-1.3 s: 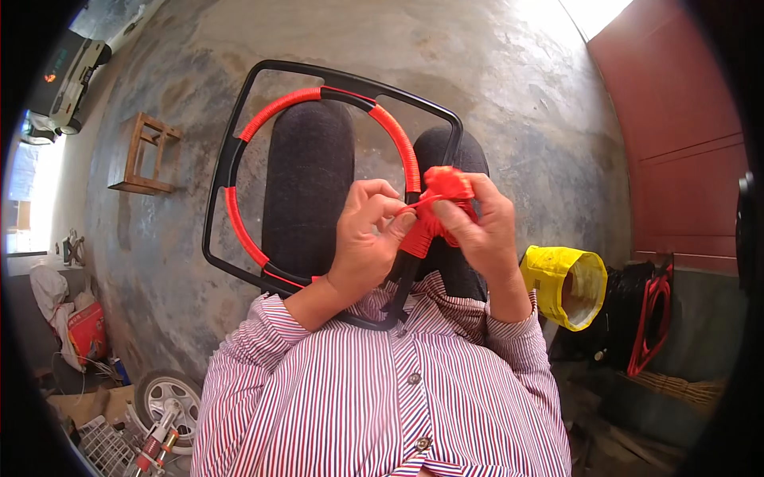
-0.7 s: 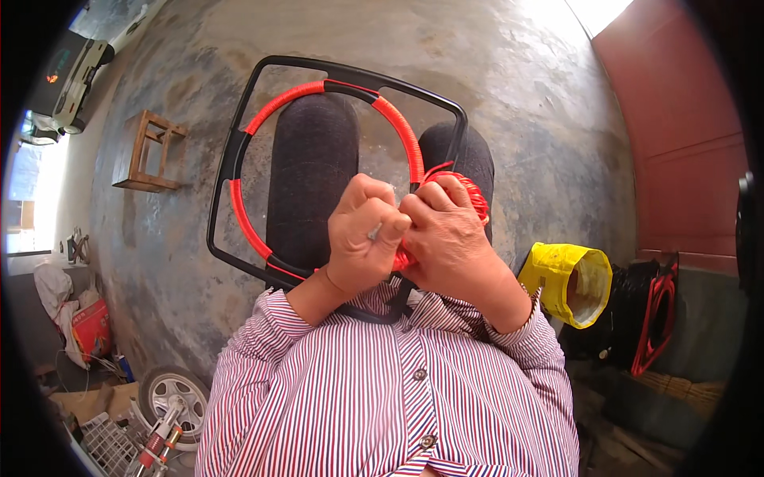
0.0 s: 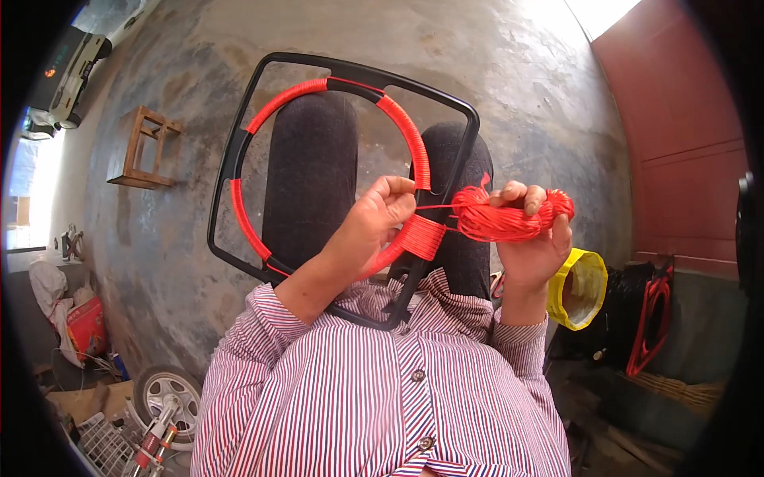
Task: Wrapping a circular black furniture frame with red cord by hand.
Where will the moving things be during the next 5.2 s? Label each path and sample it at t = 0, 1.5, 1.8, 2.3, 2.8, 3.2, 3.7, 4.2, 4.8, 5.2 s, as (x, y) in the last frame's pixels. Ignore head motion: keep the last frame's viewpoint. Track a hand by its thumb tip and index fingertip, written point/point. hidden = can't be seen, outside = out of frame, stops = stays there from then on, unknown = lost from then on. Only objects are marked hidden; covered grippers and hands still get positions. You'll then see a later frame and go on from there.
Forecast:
bundle of red cord: (511, 215) (545, 241) (480, 230) (483, 247) (484, 248) (600, 250) (507, 268) (458, 255) (435, 189) (480, 277)
left hand: (410, 193)/(420, 191) (424, 222)/(431, 204) (421, 221)/(427, 204) (410, 206)/(419, 203) (408, 206)/(415, 209) (406, 190)/(423, 206) (400, 183)/(427, 192) (411, 195)/(436, 197) (408, 226)/(403, 186) (386, 182)/(398, 180)
right hand: (571, 217)/(533, 213) (570, 215)/(564, 224) (464, 219)/(471, 209) (476, 235)/(484, 217) (473, 242)/(478, 223) (633, 244)/(626, 242) (514, 283)/(505, 247) (464, 226)/(472, 170) (428, 208)/(443, 166) (493, 268)/(500, 262)

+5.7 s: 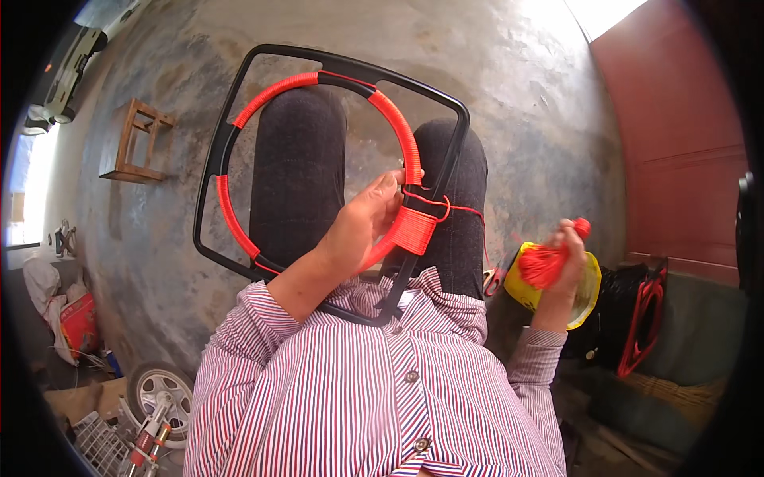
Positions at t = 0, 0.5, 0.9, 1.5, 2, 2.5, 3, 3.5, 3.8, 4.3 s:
bundle of red cord: (550, 258) (502, 257) (497, 270) (505, 206) (419, 162) (410, 179) (529, 230) (546, 244) (479, 235) (511, 250)
left hand: (389, 174)/(422, 176) (390, 204)/(417, 195) (392, 205)/(412, 202) (387, 188)/(404, 185) (385, 194)/(389, 175) (402, 212)/(418, 192) (402, 203)/(414, 192) (400, 200)/(418, 192) (408, 215)/(416, 207) (404, 205)/(410, 192)
right hand: (568, 230)/(564, 217) (496, 232)/(497, 240) (489, 248)/(492, 253) (504, 200)/(523, 176) (446, 188)/(468, 158) (439, 221)/(445, 197) (581, 240)/(561, 223) (565, 212)/(560, 197) (465, 227)/(473, 212) (510, 240)/(512, 218)

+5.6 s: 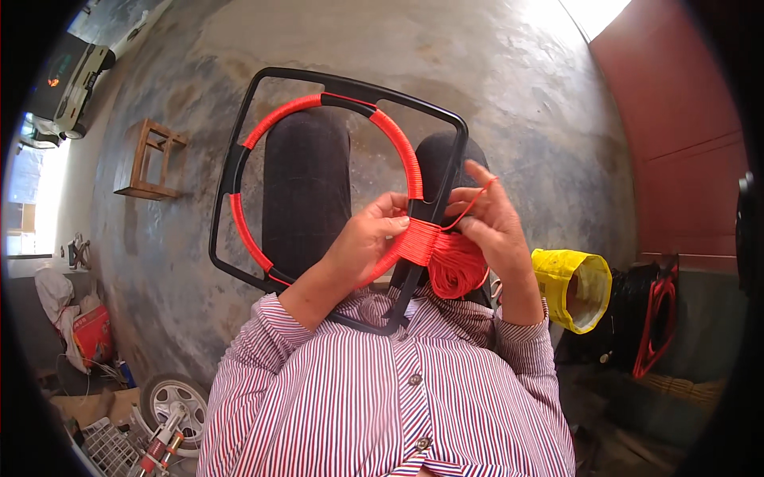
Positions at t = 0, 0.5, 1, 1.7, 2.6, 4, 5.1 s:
bundle of red cord: (454, 260) (394, 205) (499, 267) (490, 248) (508, 278) (385, 161) (567, 259)
left hand: (405, 212)/(421, 201) (406, 235)/(399, 199) (381, 193)/(394, 187) (387, 192)/(422, 194) (397, 213)/(418, 208) (402, 215)/(403, 194) (404, 211)/(419, 195)
right hand: (466, 221)/(469, 168) (398, 228)/(390, 188) (506, 250)/(511, 247) (473, 243)/(470, 208) (500, 257)/(507, 260) (454, 221)/(462, 205) (590, 241)/(582, 226)

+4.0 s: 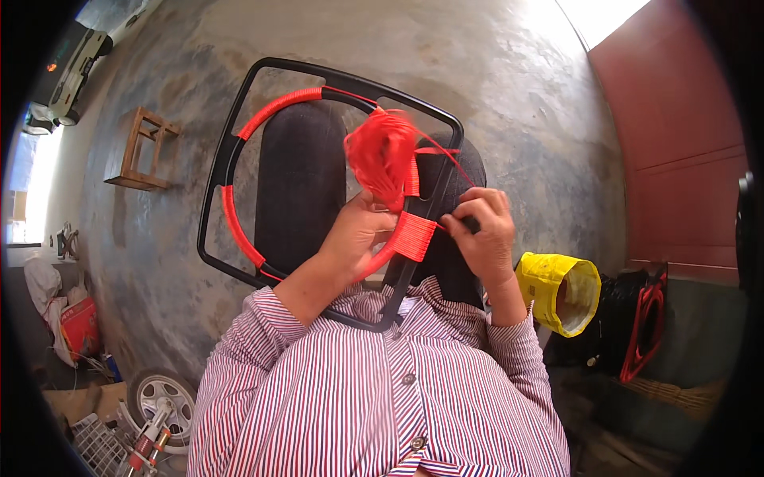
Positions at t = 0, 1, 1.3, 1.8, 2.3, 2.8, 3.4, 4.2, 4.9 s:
bundle of red cord: (383, 159) (560, 265) (473, 251) (507, 270) (569, 274) (568, 270) (445, 257) (463, 221) (507, 249)
left hand: (397, 214)/(400, 193) (400, 210)/(415, 195) (405, 220)/(415, 198) (405, 220)/(401, 214) (396, 194)/(413, 202) (392, 187)/(415, 201) (391, 214)/(405, 203) (388, 217)/(386, 182) (393, 184)/(423, 184)
right hand: (449, 222)/(458, 206) (584, 247)/(576, 232) (453, 244)/(459, 227) (506, 251)/(513, 232) (586, 243)/(587, 236) (590, 271)/(591, 239) (474, 219)/(501, 164) (478, 223)/(471, 213) (515, 236)/(517, 225)

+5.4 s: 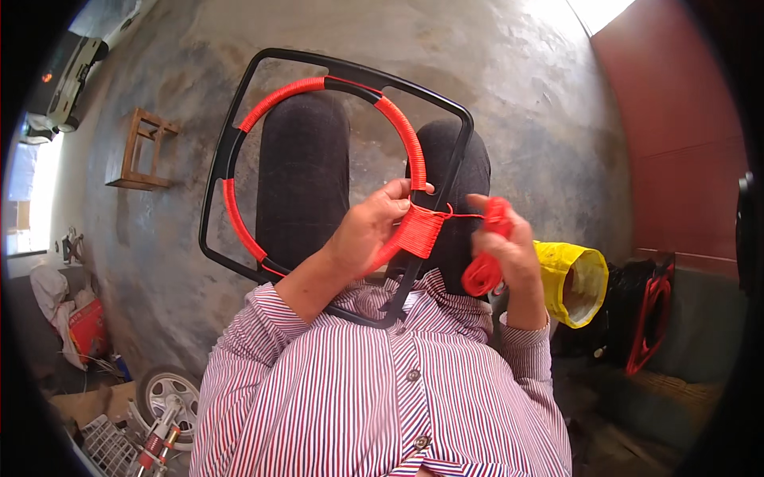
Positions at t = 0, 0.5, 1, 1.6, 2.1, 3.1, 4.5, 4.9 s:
bundle of red cord: (488, 247) (485, 249) (486, 266) (527, 214) (427, 171) (546, 267) (599, 258) (576, 258)
left hand: (403, 206)/(431, 190) (401, 201)/(427, 189) (397, 205)/(424, 198) (391, 206)/(416, 195) (388, 216)/(395, 187) (403, 211)/(422, 201) (400, 195)/(416, 196) (389, 180)/(421, 192)
right hand: (480, 238)/(474, 202) (477, 227)/(480, 231) (482, 239)/(482, 245) (536, 191)/(543, 178) (458, 192)/(485, 156) (581, 251)/(558, 244) (618, 233)/(614, 227) (593, 266)/(592, 229)

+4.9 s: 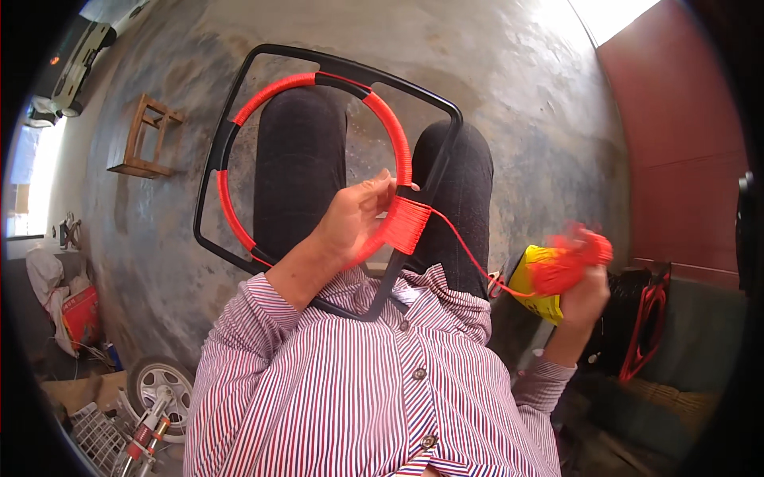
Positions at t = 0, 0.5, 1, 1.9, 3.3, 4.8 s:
bundle of red cord: (569, 262) (472, 249) (559, 298) (428, 218) (532, 249) (488, 180)
left hand: (381, 172)/(412, 186) (366, 164)/(419, 187) (371, 163)/(422, 187) (366, 177)/(377, 173) (376, 169)/(417, 184) (380, 184)/(400, 180)
right hand: (587, 271)/(586, 233) (463, 240)/(475, 202) (579, 282)/(566, 260) (451, 204)/(469, 159) (546, 223)/(544, 215) (491, 194)/(499, 167)

